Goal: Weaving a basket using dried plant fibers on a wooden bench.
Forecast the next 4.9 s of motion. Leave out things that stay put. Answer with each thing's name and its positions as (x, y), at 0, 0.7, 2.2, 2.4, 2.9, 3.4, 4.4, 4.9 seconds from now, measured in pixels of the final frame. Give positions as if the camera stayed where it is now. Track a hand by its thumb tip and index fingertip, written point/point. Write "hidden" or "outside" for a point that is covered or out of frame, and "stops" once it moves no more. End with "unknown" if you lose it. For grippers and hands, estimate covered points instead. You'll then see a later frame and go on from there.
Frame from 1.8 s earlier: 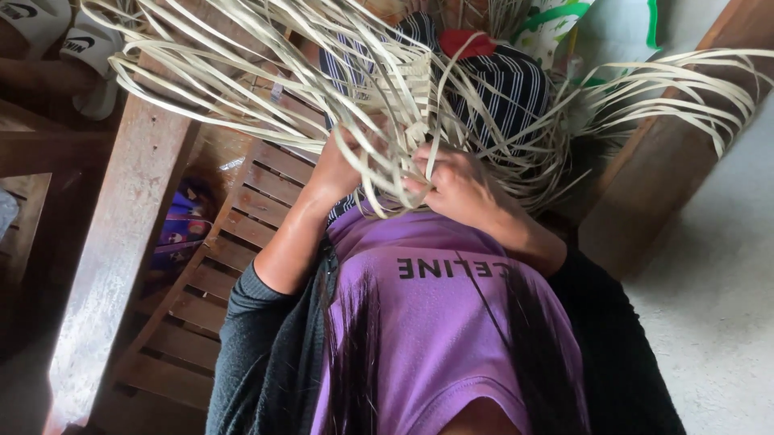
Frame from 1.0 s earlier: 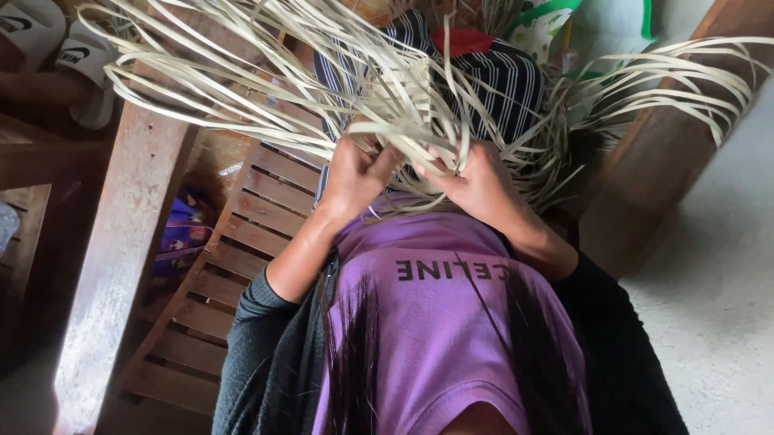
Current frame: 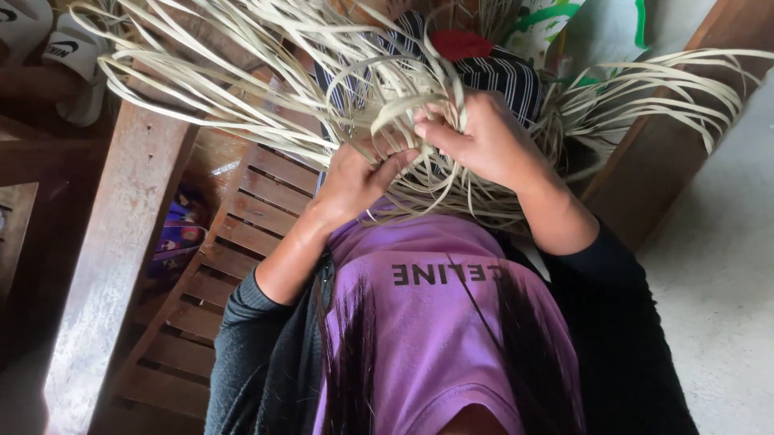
partly woven basket with long pale fiber strips: (402, 115) (401, 110) (407, 131) (403, 129) (378, 132) (381, 126) (387, 108) (382, 112)
left hand: (417, 154)/(420, 142) (414, 134)/(424, 137) (424, 168)/(417, 170) (421, 172)/(409, 166) (393, 154)/(397, 156) (389, 138)/(402, 123) (410, 111)/(406, 109) (398, 99)/(402, 92)
right hand: (420, 124)/(416, 120) (416, 156)/(426, 153) (434, 143)/(436, 151) (443, 119)/(431, 100) (390, 127)/(399, 120) (409, 150)/(416, 146) outside (448, 74)/(448, 87)

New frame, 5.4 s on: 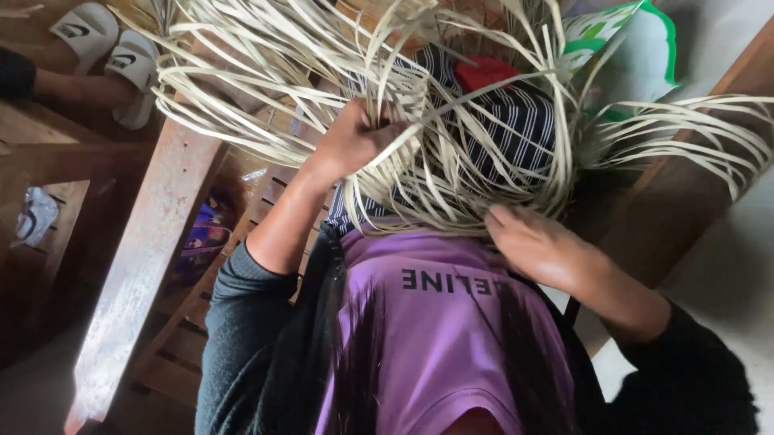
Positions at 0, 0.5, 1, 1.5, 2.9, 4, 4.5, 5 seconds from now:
partly woven basket with long pale fiber strips: (393, 135) (383, 136) (392, 123) (389, 117) (393, 123) (359, 142) (355, 161) (349, 189)
left hand: (415, 132)/(409, 145) (417, 125)/(414, 122) (299, 24)/(277, 5) (349, 138)/(340, 127) (396, 163)/(377, 182) (301, 156)/(295, 153) unknown
right hand: (502, 246)/(488, 214) (435, 206)/(441, 187) (518, 246)/(501, 242) (500, 147)/(483, 137) (435, 140)/(418, 131) (104, 326)/(153, 329) unknown

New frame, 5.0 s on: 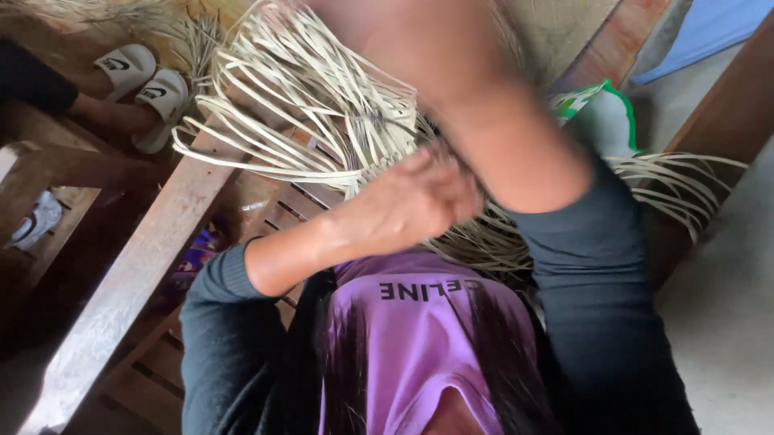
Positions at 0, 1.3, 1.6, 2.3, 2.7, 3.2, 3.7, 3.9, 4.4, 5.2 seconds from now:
partly woven basket with long pale fiber strips: (385, 135) (384, 162) (377, 166) (399, 154) (404, 141) (419, 151) (413, 146) (398, 149) (408, 135) (409, 134)
left hand: (444, 189)/(459, 184) (364, 177)/(359, 175) (355, 188)/(348, 181) (377, 182)/(381, 182) (386, 169)/(390, 173) (407, 176)/(408, 179) (410, 183)/(413, 185) (410, 186)/(402, 189) (392, 151)/(389, 168) (399, 159)/(409, 166)
right hand: (168, 87)/(224, 93) (416, 170)/(414, 177) (416, 173)/(414, 180) (435, 157)/(429, 164) (447, 175)/(443, 163) (426, 204)/(424, 198) (414, 168)/(420, 168) (390, 158)/(405, 162) (418, 173)/(413, 137) (404, 172)/(402, 169)

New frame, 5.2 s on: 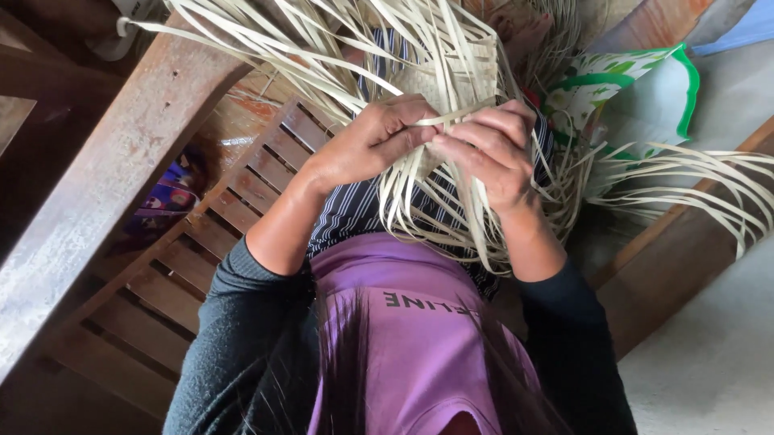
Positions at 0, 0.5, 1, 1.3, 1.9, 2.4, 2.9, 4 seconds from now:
partly woven basket with long pale fiber strips: (453, 94) (449, 94) (447, 105) (442, 105) (424, 115) (420, 132) (450, 134) (445, 135)
left hand: (435, 130)/(445, 140) (424, 133)/(431, 141) (421, 145)/(433, 151) (415, 152)/(422, 159) (409, 171)/(400, 175) (400, 170)/(395, 195) (424, 168)/(413, 170) (415, 182)/(417, 180)
right hand: (436, 146)/(434, 142) (428, 152)/(425, 152) (428, 163)/(423, 163) (420, 167)/(416, 171) (493, 128)/(481, 120) (428, 155)/(457, 165) (461, 158)/(499, 162) (455, 167)/(479, 164)

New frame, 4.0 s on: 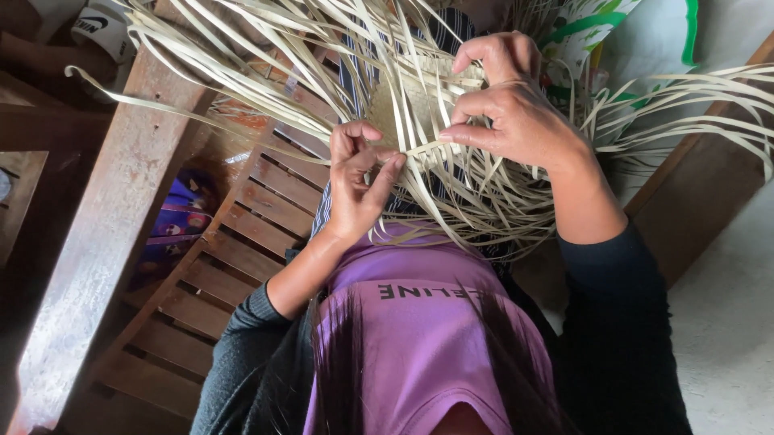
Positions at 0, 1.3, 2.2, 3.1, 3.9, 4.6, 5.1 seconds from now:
partly woven basket with long pale fiber strips: (423, 106) (419, 101) (416, 99) (418, 104) (409, 108) (398, 104) (395, 99)
left hand: (402, 159)/(404, 158) (401, 149)/(408, 147) (406, 148)/(410, 152) (403, 165)/(417, 159) (414, 167)/(406, 163) (406, 170)/(398, 175) (390, 158)/(386, 159)
right hand: (439, 137)/(464, 130) (398, 190)/(405, 187) (424, 174)/(420, 166) (435, 151)/(430, 145) (421, 163)/(419, 159) (411, 141)/(427, 155) (414, 189)/(413, 192)

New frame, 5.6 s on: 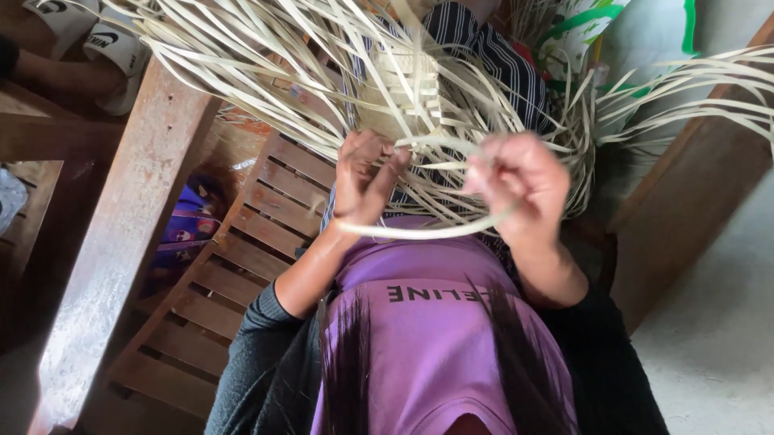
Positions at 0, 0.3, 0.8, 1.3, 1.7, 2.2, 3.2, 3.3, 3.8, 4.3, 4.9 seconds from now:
partly woven basket with long pale fiber strips: (402, 97) (402, 98) (403, 99) (393, 94) (389, 87) (399, 80) (398, 91) (395, 93) (393, 100) (396, 97) (385, 96)
left hand: (404, 152)/(403, 166) (407, 151)/(403, 165) (420, 156)/(403, 173) (410, 146)/(407, 163) (416, 131)/(411, 139) (404, 127)/(412, 138) (414, 126)/(412, 137) (416, 127)/(413, 137) (431, 152)/(430, 150) (434, 142)/(422, 147) (408, 129)/(372, 155)
right hand: (459, 170)/(460, 168) (427, 171)/(436, 177) (428, 153)/(427, 160) (404, 127)/(420, 118) (406, 108)/(419, 98) (429, 142)/(442, 143) (437, 164)/(436, 154) (434, 164)/(437, 156) (444, 156)/(451, 174) (422, 113)/(426, 130) (402, 105)/(431, 115)

